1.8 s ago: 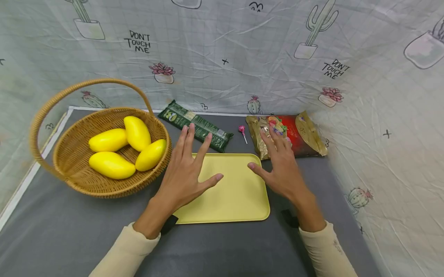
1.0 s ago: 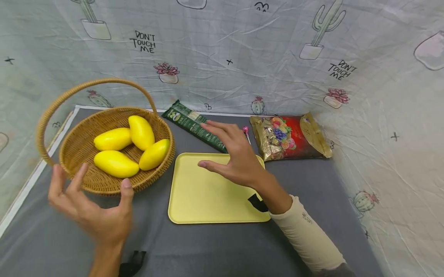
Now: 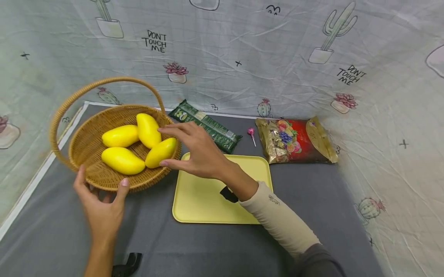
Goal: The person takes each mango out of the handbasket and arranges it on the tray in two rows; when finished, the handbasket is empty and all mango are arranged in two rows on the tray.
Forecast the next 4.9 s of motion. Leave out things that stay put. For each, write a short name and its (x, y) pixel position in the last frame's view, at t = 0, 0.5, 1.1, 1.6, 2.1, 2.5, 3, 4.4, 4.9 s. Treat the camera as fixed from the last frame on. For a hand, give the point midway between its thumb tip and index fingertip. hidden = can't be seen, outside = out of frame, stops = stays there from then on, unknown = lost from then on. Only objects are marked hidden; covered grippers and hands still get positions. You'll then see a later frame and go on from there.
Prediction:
yellow mango: (161, 153) (162, 157) (157, 159) (156, 160) (154, 154) (164, 144) (200, 139) (198, 159) (202, 160)
right hand: (158, 148) (154, 154) (151, 158) (153, 163) (149, 155) (161, 145) (196, 140) (194, 160) (188, 152)

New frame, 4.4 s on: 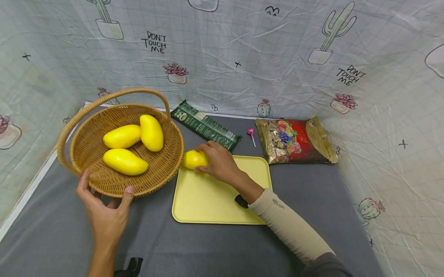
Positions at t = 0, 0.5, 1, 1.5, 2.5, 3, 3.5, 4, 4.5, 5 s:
yellow mango: (126, 162) (126, 162) (126, 162) (126, 162) (120, 166) (124, 175) (125, 169) (136, 157) (164, 151) (201, 150)
right hand: (193, 161) (188, 152) (157, 149) (127, 161) (114, 168) (118, 177) (118, 170) (130, 158) (158, 152) (192, 152)

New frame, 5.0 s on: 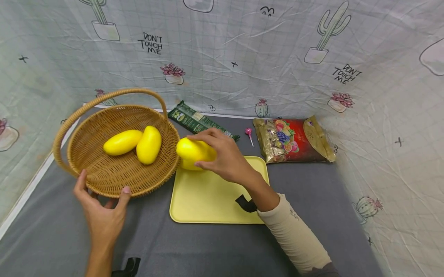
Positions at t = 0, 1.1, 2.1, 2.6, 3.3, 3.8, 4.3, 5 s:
yellow mango: (196, 150) (237, 161) stops
yellow mango: (148, 145) (148, 145) (148, 145) (148, 145) (143, 151) (140, 155) (135, 170) (132, 170)
right hand: (189, 152) (233, 162) (215, 151) (169, 144) (138, 149) (139, 155) (137, 169) (134, 169)

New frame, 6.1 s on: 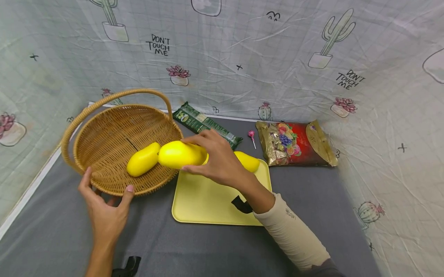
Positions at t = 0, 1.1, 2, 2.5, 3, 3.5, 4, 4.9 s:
yellow mango: (182, 155) (195, 186) stops
right hand: (180, 156) (193, 187) (180, 173) (150, 163) (139, 161) (137, 161) (138, 164) (136, 157)

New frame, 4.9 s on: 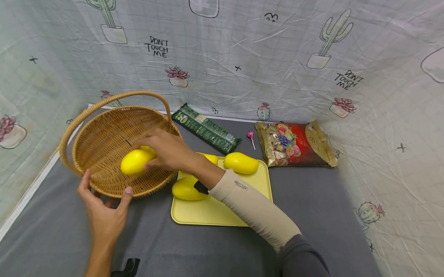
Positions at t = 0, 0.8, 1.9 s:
yellow mango: (138, 160) (171, 154) (230, 174)
right hand: (135, 159) (167, 154) (227, 174)

